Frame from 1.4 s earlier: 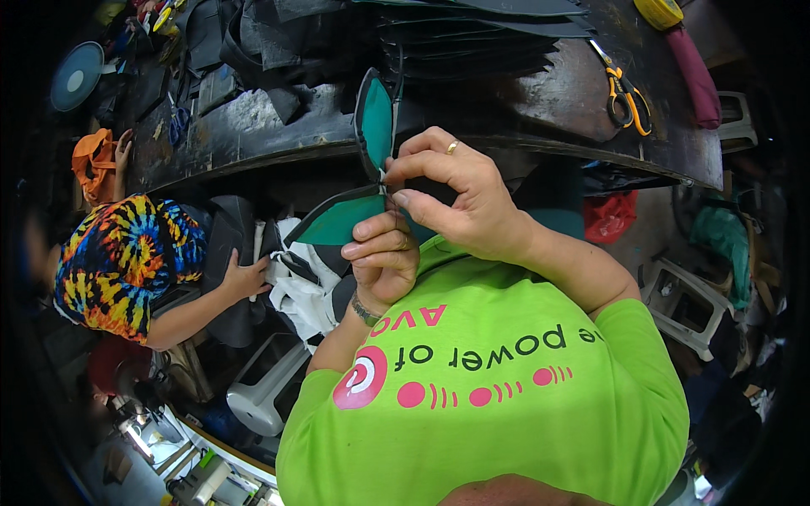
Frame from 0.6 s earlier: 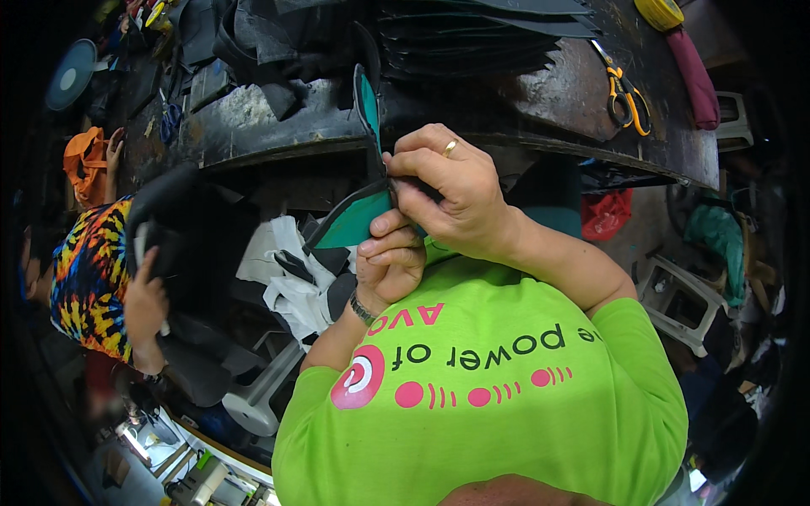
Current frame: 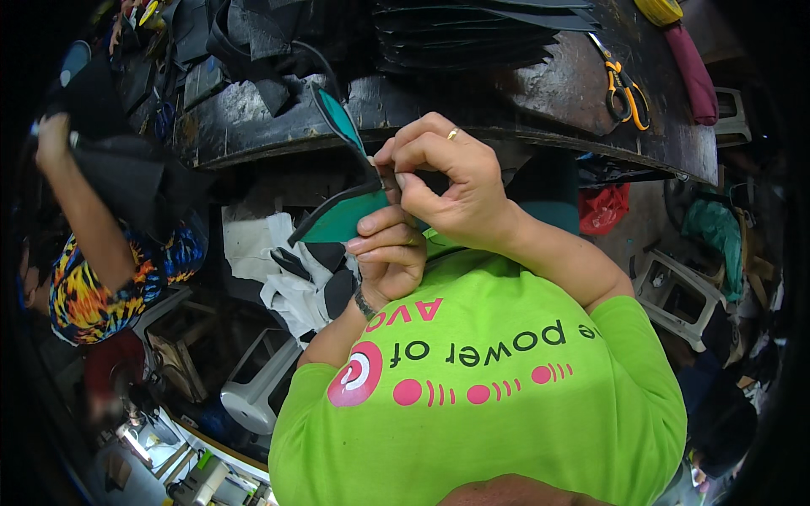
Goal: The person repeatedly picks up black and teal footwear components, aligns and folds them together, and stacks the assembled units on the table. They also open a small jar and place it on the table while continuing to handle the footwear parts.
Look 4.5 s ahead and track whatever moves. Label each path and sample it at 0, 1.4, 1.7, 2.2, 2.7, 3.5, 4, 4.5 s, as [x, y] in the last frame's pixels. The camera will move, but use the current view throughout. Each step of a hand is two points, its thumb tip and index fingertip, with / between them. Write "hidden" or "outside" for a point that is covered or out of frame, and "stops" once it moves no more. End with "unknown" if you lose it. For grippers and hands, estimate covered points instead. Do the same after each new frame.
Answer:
black and teal shoe upper: [357, 183] [360, 183] [364, 184] [358, 183] [361, 187] [363, 191] [359, 152] [374, 157]
left hand: [371, 210]/[358, 221] [364, 217]/[367, 213] [368, 218]/[358, 226] [365, 217]/[368, 206] [368, 209]/[363, 214] [374, 210]/[361, 223] [379, 205]/[407, 201] [400, 205]/[420, 196]
right hand: [404, 177]/[399, 170] [394, 186]/[388, 176] [395, 181]/[394, 177] [391, 186]/[383, 175] [390, 186]/[391, 178] [394, 189]/[387, 175] [428, 181]/[408, 165] [437, 186]/[424, 166]

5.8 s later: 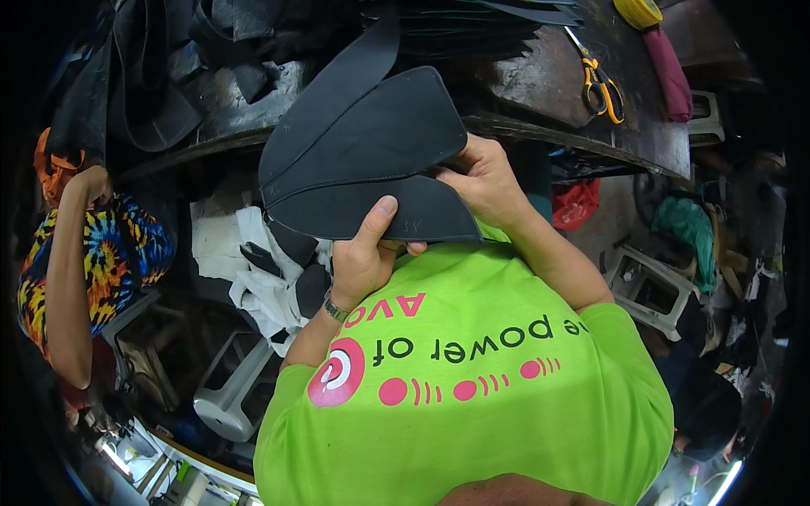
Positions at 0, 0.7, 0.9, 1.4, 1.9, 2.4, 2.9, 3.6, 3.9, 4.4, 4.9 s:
black and teal shoe upper: [358, 149] [351, 151] [347, 142] [467, 115] [543, 144] [513, 114] [538, 111] [553, 121] stops
orange-handled scissors: [595, 76] [595, 76] [595, 76] [595, 76] [595, 76] [579, 56] [627, 86] [632, 106] stops
left hand: [381, 200]/[405, 192] [383, 203]/[404, 199] [383, 203]/[406, 206] [433, 264]/[438, 227] [470, 178]/[493, 138] [472, 133]/[470, 112] [507, 110]/[494, 75] [545, 106]/[548, 75] [554, 102]/[557, 75] [557, 95]/[557, 89] [562, 97]/[556, 88]
right hand: [428, 173]/[415, 157] [437, 153]/[430, 142] [476, 123]/[461, 124] [541, 108]/[515, 102] [602, 102]/[564, 128] [575, 66]/[583, 54] [616, 86]/[626, 75] [577, 101]/[581, 88] [571, 96]/[572, 91] [580, 101]/[582, 92] [583, 119]/[593, 94]

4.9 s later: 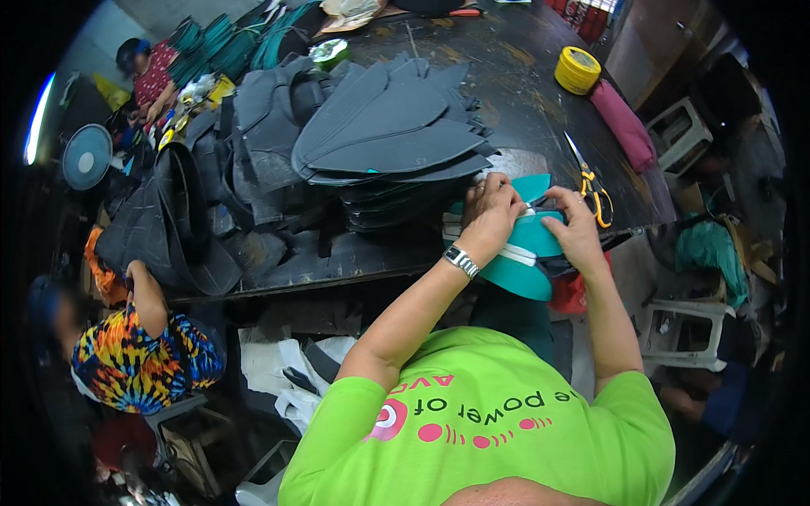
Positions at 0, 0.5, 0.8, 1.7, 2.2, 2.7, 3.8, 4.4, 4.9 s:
black and teal shoe upper: [521, 238] [521, 193] [515, 194] [505, 183] [504, 179] [514, 169] [518, 160] [512, 189] [512, 189]
left hand: [521, 209]/[515, 203] [454, 288]/[455, 280] [436, 313]/[437, 303] [410, 301]/[404, 285] [400, 304]/[394, 294] [411, 327]/[401, 324] [433, 338]/[424, 336] [434, 340]/[423, 335] [428, 339]/[417, 334]
right hand: [546, 220]/[549, 193] [552, 160]/[554, 147] [543, 157]/[545, 147] [503, 195]/[519, 161] [506, 200]/[516, 166] [525, 191]/[523, 160] [539, 168]/[531, 148] [546, 168]/[535, 143] outside

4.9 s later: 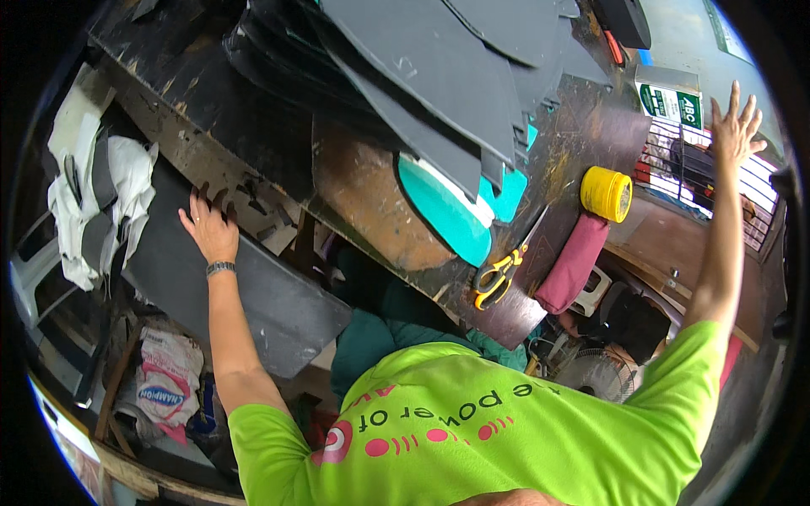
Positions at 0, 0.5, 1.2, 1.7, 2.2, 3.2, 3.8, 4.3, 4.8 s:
glass jar with yellow label: hidden hidden hidden hidden hidden hidden [397, 84] [366, 79] [269, 267]
yellow jar lid: hidden hidden hidden hidden hidden hidden [393, 82] [376, 99] [310, 286]
left hand: [224, 208]/[218, 194] [204, 231]/[190, 213] [210, 219]/[187, 203] [207, 216]/[186, 199] [211, 227]/[193, 204] [214, 236]/[193, 217] [211, 233]/[192, 213] [205, 220]/[190, 204] [221, 316]/[211, 276]
right hand: [714, 89]/[737, 80] [741, 155]/[757, 144] [700, 169]/[731, 174] [324, 194]/[321, 190] [373, 99]/[380, 84] [386, 77]/[399, 71] [379, 93]/[400, 64] [364, 85]/[379, 89] [289, 273]/[293, 264]

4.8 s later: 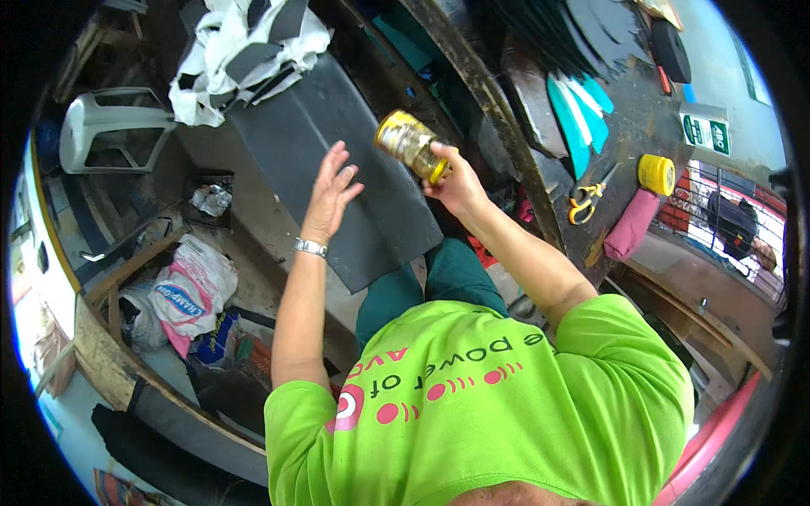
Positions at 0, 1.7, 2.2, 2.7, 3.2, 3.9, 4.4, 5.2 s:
glass jar with yellow label: [409, 143] [524, 204] [565, 165] [571, 151] [583, 144] [585, 127] [526, 128] [512, 150]
yellow jar lid: [439, 170] [539, 232] [582, 192] [592, 172] [610, 156] [616, 144] [545, 148] [597, 159]
left hand: [348, 165]/[338, 144] [513, 207]/[539, 163] [553, 173]/[576, 128] [560, 157]/[572, 116] [561, 167]/[574, 120] [554, 156]/[572, 127] [483, 156]/[529, 149] [478, 170]/[528, 134]
right hand: [433, 146]/[426, 153] [723, 176]/[755, 169] [759, 222]/[776, 229] unknown

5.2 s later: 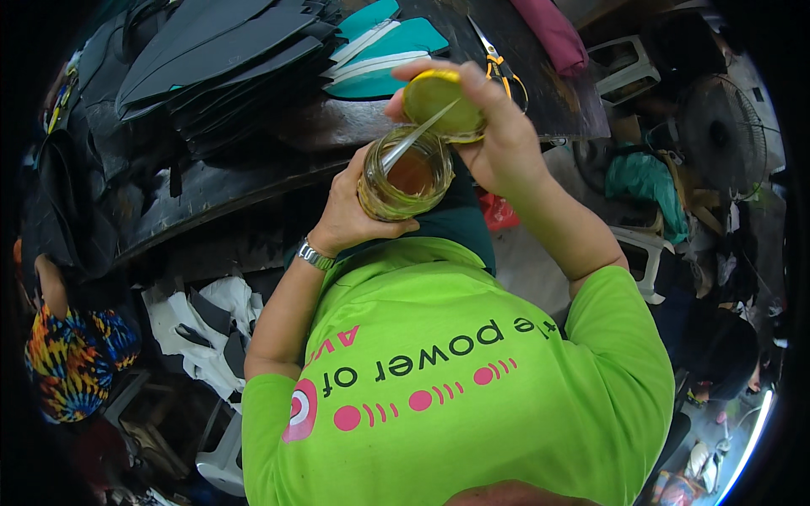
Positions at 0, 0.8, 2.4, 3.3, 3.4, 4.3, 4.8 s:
glass jar with yellow label: [405, 175] [364, 101] outside [469, 9] [472, 9] [471, 13] [486, 11]
yellow jar lid: [444, 104] outside stops
maroon zip pouch: [552, 33] [563, 44] [549, 48] [483, 60] [482, 59] [496, 44] [501, 50]
left hand: [414, 226]/[392, 144] [398, 159]/[358, 79] [434, 16]/outside [462, 26]/outside [465, 28]/outside [447, 22]/outside [454, 34]/outside
right hand: [471, 61]/[395, 74] [510, 6]/outside [594, 79]/[596, 73] [534, 66]/[527, 47] [532, 69]/[526, 47] [522, 63]/[531, 23] [487, 27]/outside

